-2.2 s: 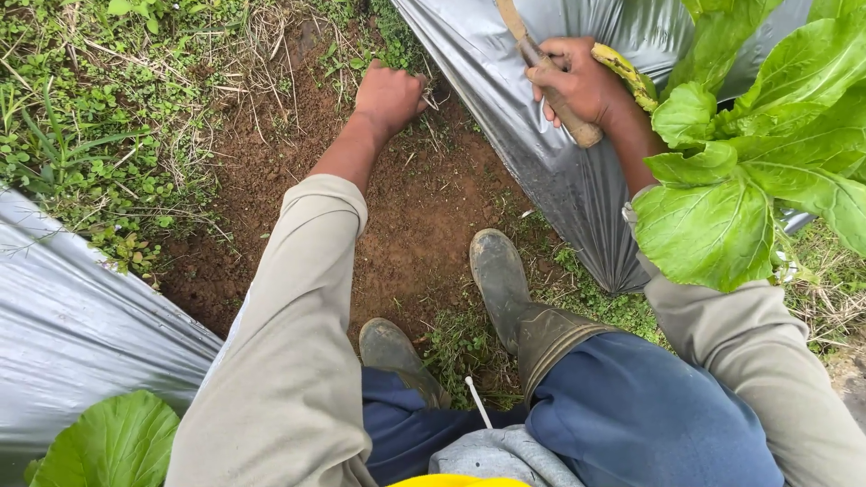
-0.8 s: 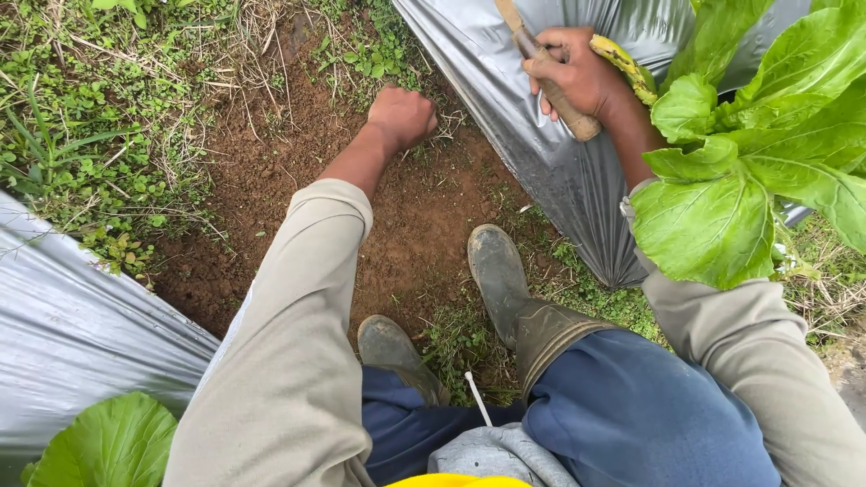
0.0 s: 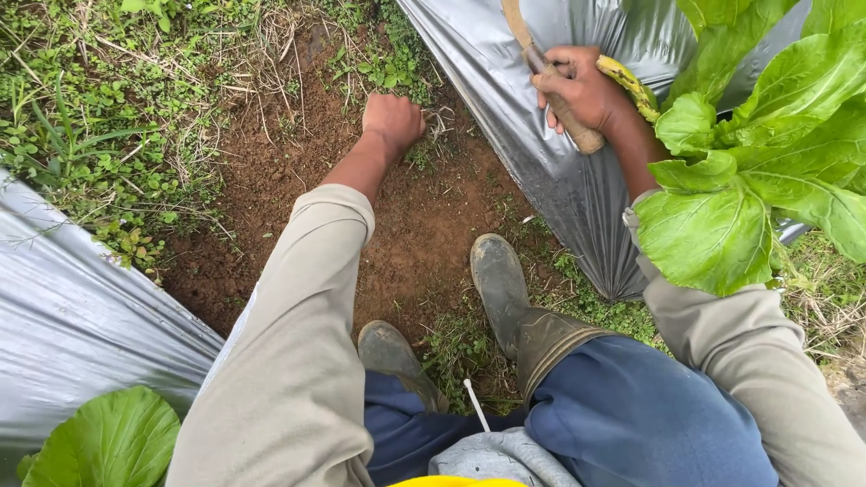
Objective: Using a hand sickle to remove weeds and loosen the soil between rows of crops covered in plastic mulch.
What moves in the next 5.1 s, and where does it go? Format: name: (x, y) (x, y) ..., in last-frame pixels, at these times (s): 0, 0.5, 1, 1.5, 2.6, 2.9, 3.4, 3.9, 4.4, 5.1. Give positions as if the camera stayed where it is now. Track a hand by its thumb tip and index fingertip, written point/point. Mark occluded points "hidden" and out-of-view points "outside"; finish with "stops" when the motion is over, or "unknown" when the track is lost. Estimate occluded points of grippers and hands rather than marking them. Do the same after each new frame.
hand sickle with wooden handle: (526, 45) (520, 35) (522, 38) (522, 39) (515, 23) stops
left hand: (422, 129)/(395, 139) (424, 117)/(415, 109) (421, 99)/(401, 90) (406, 63)/(411, 67) (390, 49)/(389, 59) (417, 29)/(402, 34) (398, 39)/(404, 53) (387, 14)/outside (386, 13)/(384, 33) (403, 60)/(388, 44)

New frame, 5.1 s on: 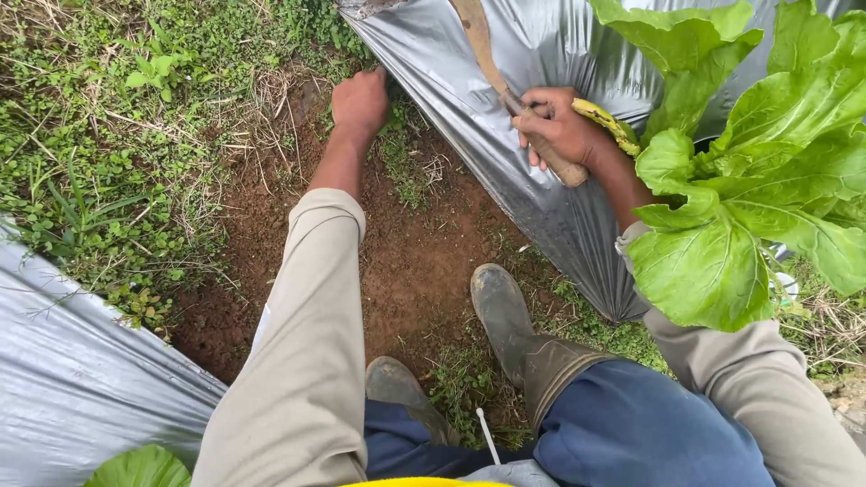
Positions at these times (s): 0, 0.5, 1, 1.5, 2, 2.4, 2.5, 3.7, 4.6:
left hand: (393, 111)/(378, 98) (370, 93)/(352, 69) (372, 97)/(376, 87) (386, 92)/(365, 75) (363, 90)/(363, 95) (391, 110)/(378, 95) (386, 110)/(382, 96) (380, 117)/(380, 117) (395, 126)/(384, 133)

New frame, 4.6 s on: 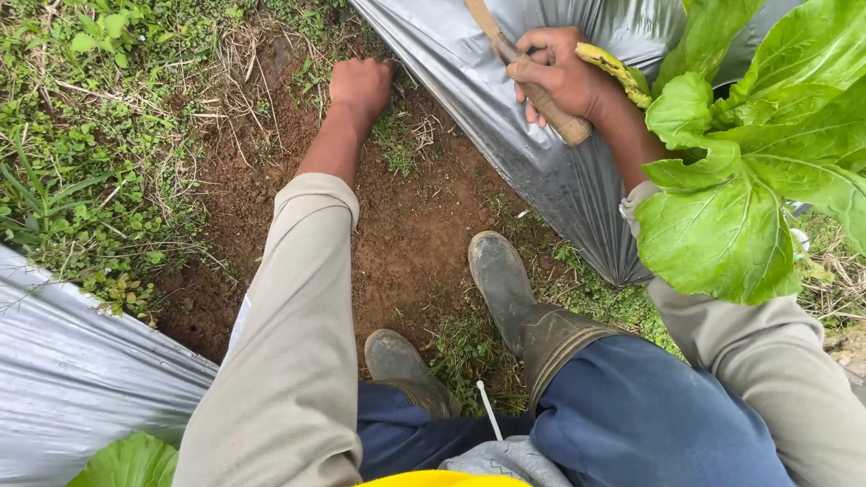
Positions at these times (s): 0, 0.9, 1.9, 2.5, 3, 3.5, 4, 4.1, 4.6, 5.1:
hand sickle with wooden handle: (494, 34) (496, 37) (500, 34) (504, 44) (445, 125) (482, 187) (464, 164) (471, 177) (485, 177) (481, 171)
left hand: (381, 85)/(369, 94) (379, 83)/(368, 70) (413, 120)/(383, 71) (358, 152)/(337, 142) (312, 149)/(305, 141) (329, 173)/(322, 134) (322, 160)/(314, 138) (332, 151)/(322, 122) (373, 102)/(377, 73) (361, 81)/(376, 75)
right hand: (506, 70)/(514, 77) (507, 73)/(518, 79) (512, 73)/(521, 79) (510, 75)/(517, 80) (461, 184)/(474, 179) (493, 239)/(501, 238) (478, 218)/(486, 215) (482, 234)/(492, 233) (501, 229)/(509, 223) (498, 227)/(508, 225)

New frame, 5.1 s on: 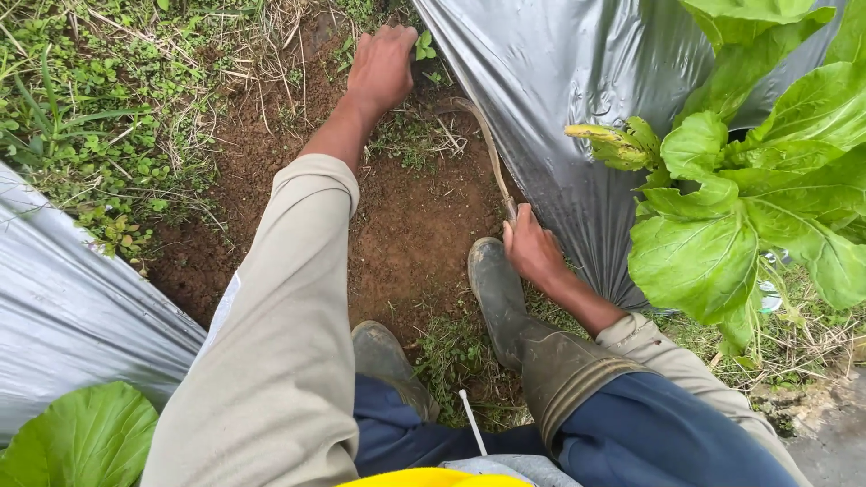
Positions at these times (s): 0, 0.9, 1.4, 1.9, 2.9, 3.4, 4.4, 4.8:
hand sickle with wooden handle: (497, 169) (505, 170) (516, 208) (492, 163) (501, 225) (500, 215) (488, 181) (492, 211)
left hand: (397, 63)/(413, 59) (408, 83)/(405, 93) (401, 137)/(404, 88) (397, 181)/(403, 156) (338, 155)/(370, 125) (337, 172)/(349, 150) (342, 168)/(383, 146) (346, 180)/(360, 173)
right hand: (505, 225)/(514, 225) (511, 225)/(520, 210) (522, 265)/(532, 262) (502, 220)/(512, 202) (510, 278)/(519, 276) (509, 265)/(516, 261) (492, 232)/(504, 230) (504, 258)/(512, 255)

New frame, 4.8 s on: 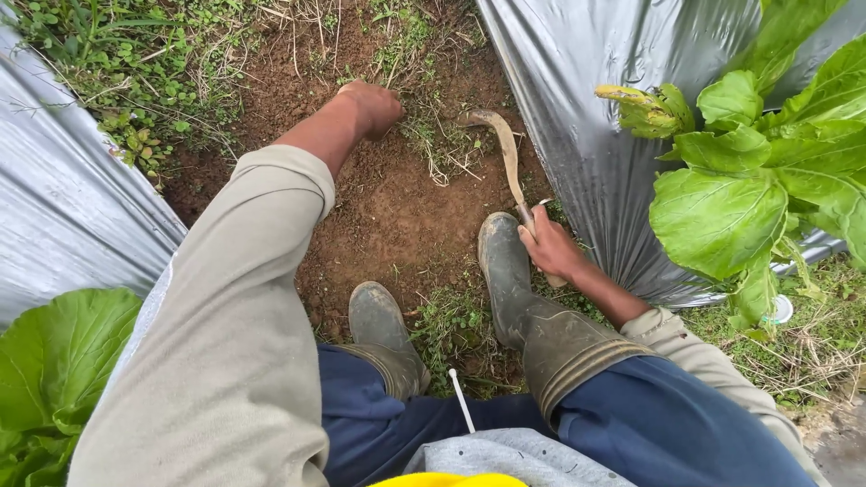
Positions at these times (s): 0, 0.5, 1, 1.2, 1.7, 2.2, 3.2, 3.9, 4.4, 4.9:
hand sickle with wooden handle: (513, 179) (504, 189) (504, 181) (518, 150) (511, 162) (494, 200) (509, 198) (512, 169) (462, 32) (467, 141)
left hand: (372, 127)/(386, 125) (360, 127)/(355, 128) (352, 129)/(352, 127) (353, 128)/(351, 126) (352, 126)/(354, 124) (340, 130)/(355, 115) (325, 135)/(338, 116) (333, 127)/(336, 120) (333, 126)/(337, 122) (299, 128)/(303, 124)
right hand: (519, 227)/(527, 226) (516, 235)/(523, 231) (515, 230)/(520, 226) (513, 199)/(526, 198) (514, 213)/(521, 210) (511, 236)/(512, 234) (519, 236)/(522, 235) (527, 226)/(534, 208) (469, 96)/(482, 76) (465, 192)/(471, 182)

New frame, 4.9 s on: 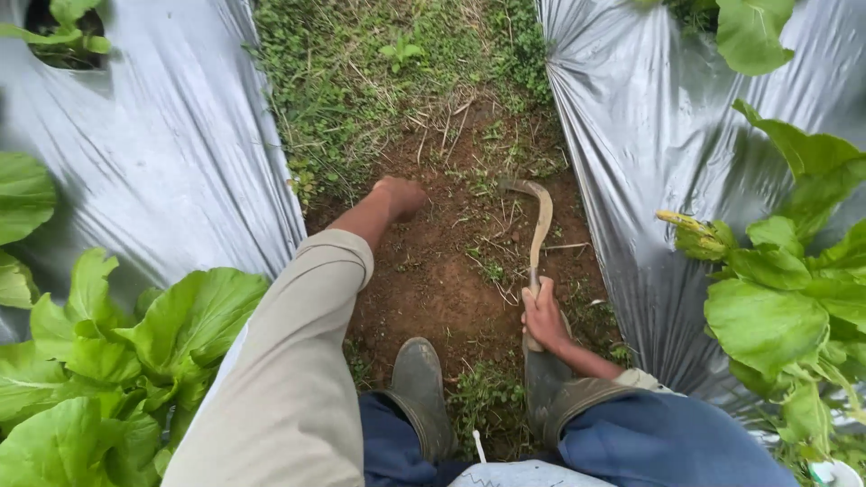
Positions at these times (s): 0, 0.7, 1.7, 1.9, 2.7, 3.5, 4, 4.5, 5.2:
hand sickle with wooden handle: (536, 248) (538, 228) (532, 218) (535, 198) (527, 243) (553, 200) (547, 205) (555, 211) (533, 250)
left hand: (406, 209)/(409, 207) (431, 221)/(438, 210) (426, 235)/(433, 208) (423, 235)/(429, 211) (425, 234)/(430, 205) stops
right hand: (526, 288)/(533, 282) (528, 271)/(540, 245) (522, 255)/(533, 232) (525, 239)/(535, 217) (519, 282)/(529, 257) (534, 249)/(552, 218) (529, 255)/(547, 222) (538, 254)/(557, 221) (521, 291)/(536, 261)

